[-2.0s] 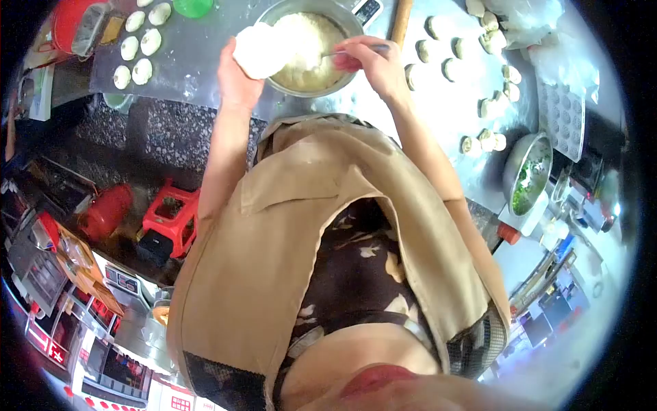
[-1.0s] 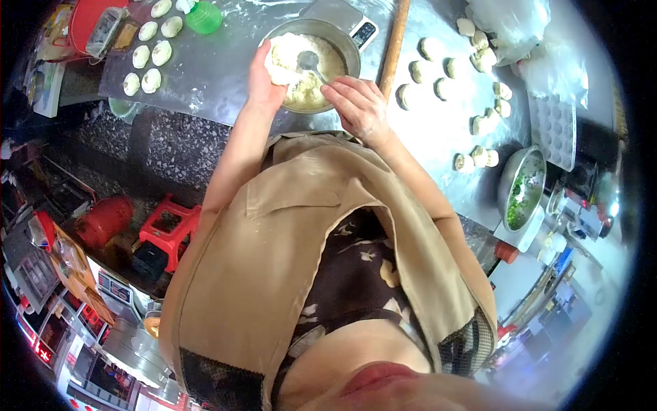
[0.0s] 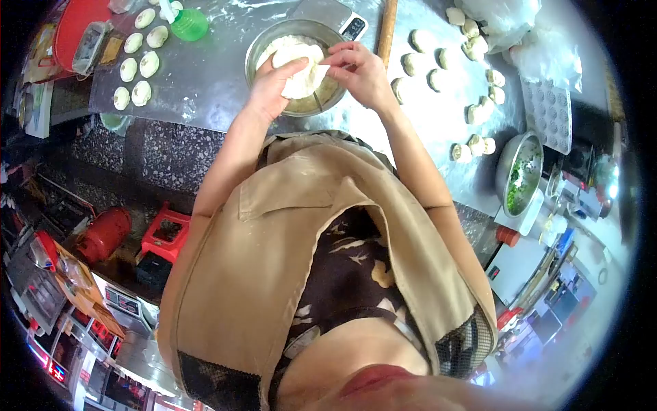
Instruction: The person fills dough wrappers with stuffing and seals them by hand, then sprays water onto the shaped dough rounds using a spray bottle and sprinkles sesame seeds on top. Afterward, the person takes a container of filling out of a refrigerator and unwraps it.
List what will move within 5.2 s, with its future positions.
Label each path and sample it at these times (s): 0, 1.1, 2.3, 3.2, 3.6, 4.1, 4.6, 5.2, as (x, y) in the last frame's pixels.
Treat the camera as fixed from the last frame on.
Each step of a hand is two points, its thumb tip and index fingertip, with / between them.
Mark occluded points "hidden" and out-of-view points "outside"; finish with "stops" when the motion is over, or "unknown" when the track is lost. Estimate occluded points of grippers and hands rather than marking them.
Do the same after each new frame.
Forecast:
white dough piece: (301, 71) (320, 72) (342, 80) (373, 95) (378, 87) (429, 102) (432, 80) (431, 107)
white dough piece: (461, 153) (461, 153) (461, 153) (461, 153) (461, 153) (461, 153) (463, 154) (436, 131)
left hand: (304, 59)/(303, 48) (329, 65)/(333, 56) (338, 75)/(362, 51) (388, 77)/(392, 92) (394, 75)/(402, 93) (437, 92)/(434, 97) (449, 108)/(458, 91) (445, 115)/(441, 104)
right hand: (331, 68)/(327, 61) (349, 75)/(349, 63) (360, 97)/(361, 88) (397, 109)/(407, 104) (403, 107)/(402, 101) (444, 107)/(440, 106) (461, 143)/(462, 144) (455, 129)/(452, 124)

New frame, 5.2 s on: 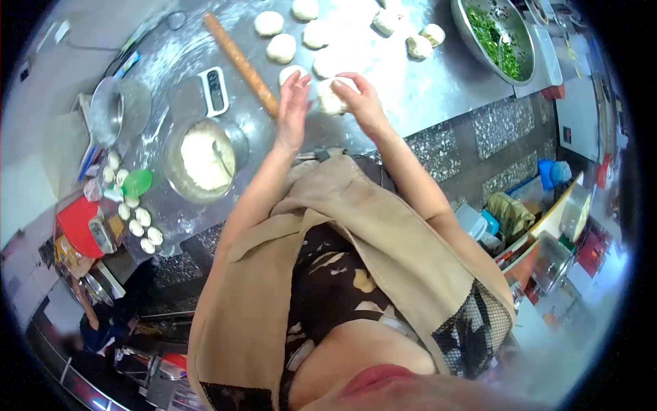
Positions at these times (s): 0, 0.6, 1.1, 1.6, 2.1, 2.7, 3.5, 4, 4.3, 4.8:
white dough piece: (335, 96) (215, 162) (198, 171) (184, 161) (183, 164) (192, 147) (206, 130) (194, 135) (192, 143) (187, 162)
left hand: (303, 89)/(304, 75) (194, 176)/(171, 151) (197, 199)/(169, 168) (178, 172)/(157, 150) (159, 171)/(150, 159) (179, 156)/(170, 147) (201, 147)/(179, 129) (189, 140)/(183, 130) (193, 146)/(182, 130) (180, 161)/(176, 151)
right hand: (337, 81)/(340, 74) (221, 157)/(216, 141) (208, 173)/(200, 152) (185, 162)/(182, 146) (185, 154)/(181, 139) (193, 146)/(190, 135) (208, 128)/(207, 111) (190, 137)/(188, 121) (182, 144)/(179, 134) (190, 167)/(194, 153)

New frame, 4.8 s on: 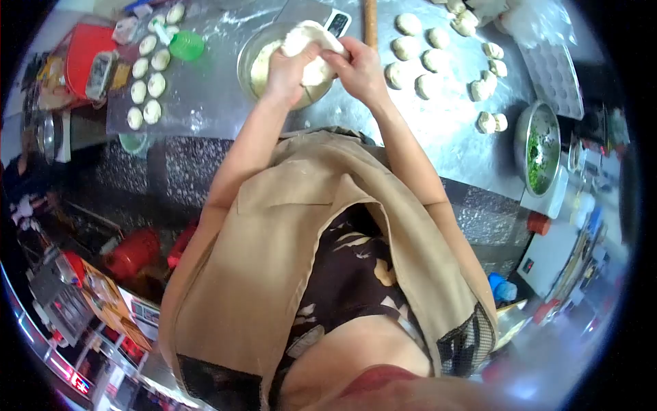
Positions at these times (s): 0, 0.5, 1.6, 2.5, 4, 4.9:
metal spoon: (308, 95) (295, 75) (297, 68) (269, 94) (306, 59) (302, 82)
white dough piece: (312, 49) (229, 78) (240, 66) (237, 73) (262, 52) (296, 64)
left hand: (318, 42)/(317, 33) (217, 74)/(222, 66) (216, 60)/(235, 49) (205, 70)/(228, 56) (230, 38)/(259, 30) (302, 53)/(305, 44)
right hand: (325, 54)/(331, 49) (294, 78)/(298, 77) (308, 59)/(304, 64) (277, 95)/(278, 94) (340, 86)/(323, 72) (321, 55)/(323, 47)

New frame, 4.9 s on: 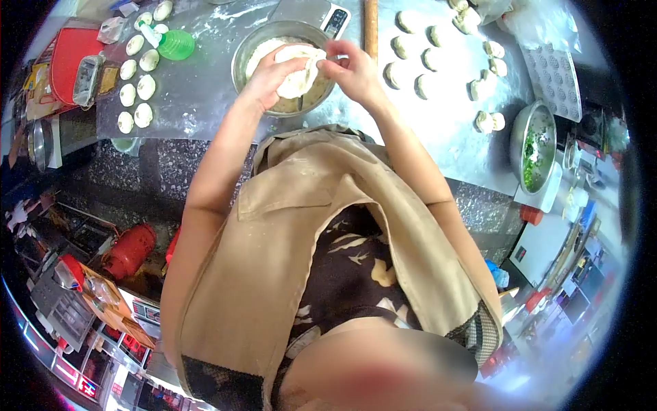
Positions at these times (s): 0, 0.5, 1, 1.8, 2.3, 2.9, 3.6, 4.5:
white dough piece: (297, 70) (301, 77) (315, 68) (331, 52) (326, 59) (327, 61) (331, 82) (362, 83)
left hand: (303, 59)/(305, 47) (309, 74)/(320, 46) (316, 62)/(320, 51) (315, 56)/(319, 30) (315, 57)/(319, 41) (288, 34)/(320, 32) (321, 50)/(338, 60) (335, 52)/(365, 59)
right hand: (324, 61)/(325, 52) (322, 67)/(324, 57) (335, 67)/(337, 61) (343, 65)/(348, 62) (339, 65)/(338, 56) (338, 68)/(341, 62) (344, 85)/(338, 78) (361, 91)/(355, 83)

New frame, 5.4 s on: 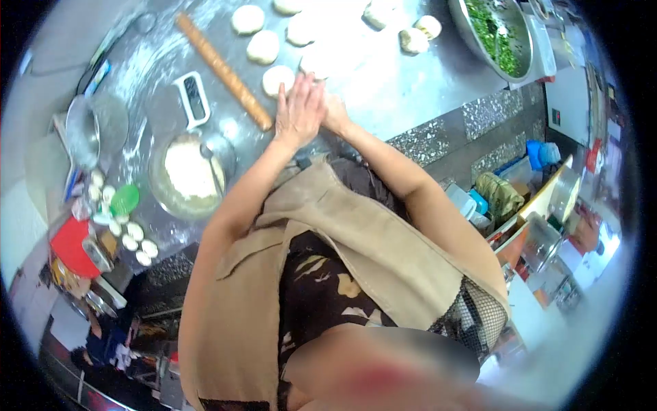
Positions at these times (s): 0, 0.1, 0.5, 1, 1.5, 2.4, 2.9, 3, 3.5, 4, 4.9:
white dough piece: (308, 111) (311, 105) (303, 124) (289, 154) stops
white dough piece: (379, 14) (379, 14) (374, 12) (266, 83) (165, 260) (160, 279) (167, 275) (165, 278) (165, 268) (178, 241) (168, 206)
left hand: (320, 105)/(318, 83) (331, 107)/(331, 83) (330, 110)/(332, 82) (267, 106)/(231, 48) (147, 298)/(129, 249) (194, 279)/(141, 250) (198, 282)/(145, 239) (196, 287)/(143, 240) (185, 285)/(147, 236) (190, 240)/(152, 220) (130, 230)/(106, 194)
right hand: (310, 97)/(311, 91) (335, 78)/(332, 73) (370, 19)/(385, 14) (282, 69)/(264, 49) (174, 252)/(157, 212) (182, 289)/(158, 304) (178, 293)/(155, 278) (182, 294)/(164, 283) (187, 272)/(165, 249) (177, 223)/(171, 199) (179, 206)/(170, 171)

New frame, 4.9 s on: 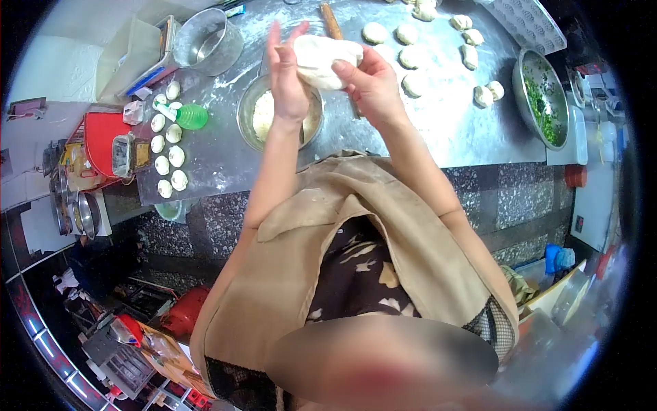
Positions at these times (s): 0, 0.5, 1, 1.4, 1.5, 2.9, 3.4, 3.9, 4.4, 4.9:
metal spoon: (302, 132) (302, 132) (302, 132) (302, 132) (302, 132) (302, 132) (302, 132) (302, 132) (302, 132) (290, 116)
white dough piece: (324, 62) (337, 67) (336, 62) (334, 60) (333, 66) (328, 68) (327, 66) (319, 74) (245, 116) (237, 121)
left hand: (292, 45)/(280, 23) (333, 75)/(324, 38) (343, 68)/(334, 43) (336, 54)/(331, 34) (330, 55)/(323, 35) (321, 60)/(312, 44) (322, 70)/(324, 52) (322, 66)/(318, 51) (237, 112)/(237, 104) (214, 126)/(228, 109)
right hand: (339, 62)/(338, 48) (353, 77)/(349, 49) (349, 71)/(350, 54) (347, 63)/(340, 46) (353, 65)/(345, 48) (343, 60)/(340, 53) (345, 56)/(334, 44) (334, 67)/(335, 58) (301, 95)/(293, 87) (285, 113)/(290, 109)

